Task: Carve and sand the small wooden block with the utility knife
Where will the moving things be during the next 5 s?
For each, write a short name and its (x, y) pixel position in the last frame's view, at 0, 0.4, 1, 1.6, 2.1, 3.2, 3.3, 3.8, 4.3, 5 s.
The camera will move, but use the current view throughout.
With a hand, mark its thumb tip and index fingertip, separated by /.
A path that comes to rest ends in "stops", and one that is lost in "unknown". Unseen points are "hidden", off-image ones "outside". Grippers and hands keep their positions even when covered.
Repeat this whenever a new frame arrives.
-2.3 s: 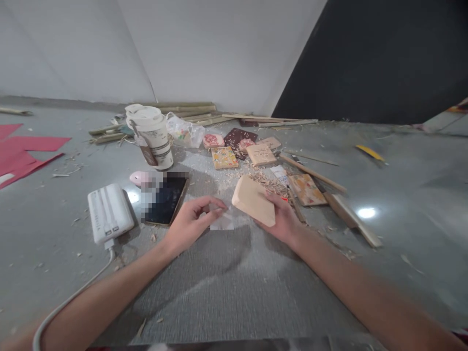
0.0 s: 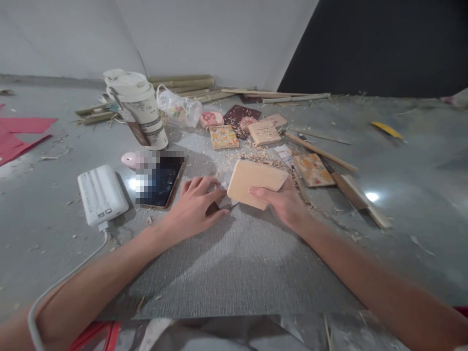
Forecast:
small plain wooden block: (255, 183) (259, 182) (247, 191) (246, 194) (246, 193) (239, 201) (240, 198) (246, 189) (241, 199) (247, 191)
left hand: (226, 210)/(228, 199) (221, 210)/(234, 216) (228, 234)/(241, 218) (229, 228)/(238, 219) (229, 228)/(238, 220) (229, 227)/(238, 221) (229, 226)/(237, 221) (229, 226)/(238, 219) (228, 227)/(237, 220) (228, 225)/(240, 214)
right hand: (248, 189)/(248, 171) (252, 188)/(252, 175) (239, 198)/(240, 193) (240, 202)/(239, 193) (239, 202)/(239, 196) (238, 204)/(240, 203) (238, 204)/(239, 201) (239, 200)/(239, 194) (236, 205)/(239, 202) (239, 199)/(242, 193)

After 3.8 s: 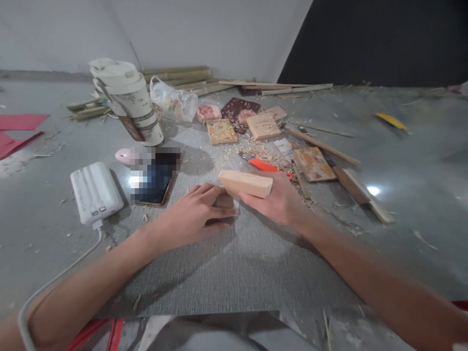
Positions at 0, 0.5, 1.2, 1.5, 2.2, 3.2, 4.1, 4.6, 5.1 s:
small plain wooden block: (244, 184) (239, 195) (246, 186) (246, 187) (247, 187) (249, 184) stops
right hand: (237, 196)/(238, 190) (235, 201)/(237, 198) (238, 195)/(240, 189) (238, 195)/(241, 190) (236, 195)/(235, 186) (237, 194)/(236, 177) (239, 194)/(238, 183) stops

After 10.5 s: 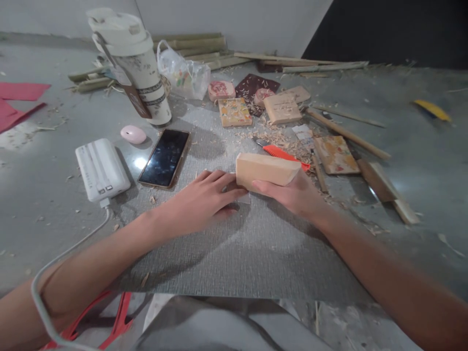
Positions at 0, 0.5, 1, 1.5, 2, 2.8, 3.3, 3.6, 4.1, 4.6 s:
small plain wooden block: (266, 171) (267, 171) (264, 173) (260, 175) (258, 179) (259, 177) (261, 178) (262, 178) (264, 176) (265, 176)
right hand: (251, 182)/(252, 167) (252, 182)/(252, 170) (251, 183)/(254, 177) (251, 185)/(250, 179) (251, 186)/(252, 182) (251, 186)/(255, 187) (253, 186)/(259, 186) (253, 186)/(257, 185) (251, 185)/(256, 182) (251, 186)/(249, 172)

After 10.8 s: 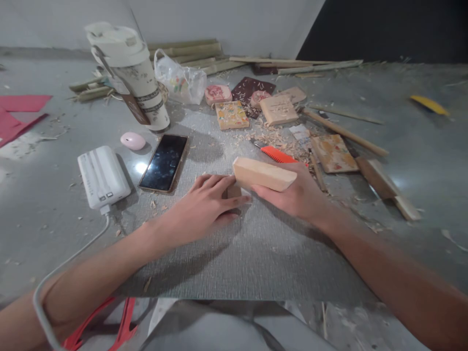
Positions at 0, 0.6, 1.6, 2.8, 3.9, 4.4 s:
right hand: (252, 186)/(257, 185) (252, 187)/(254, 185) (254, 183)/(257, 183) (248, 189)/(248, 180) (248, 190)/(247, 178) (247, 193)/(249, 184)

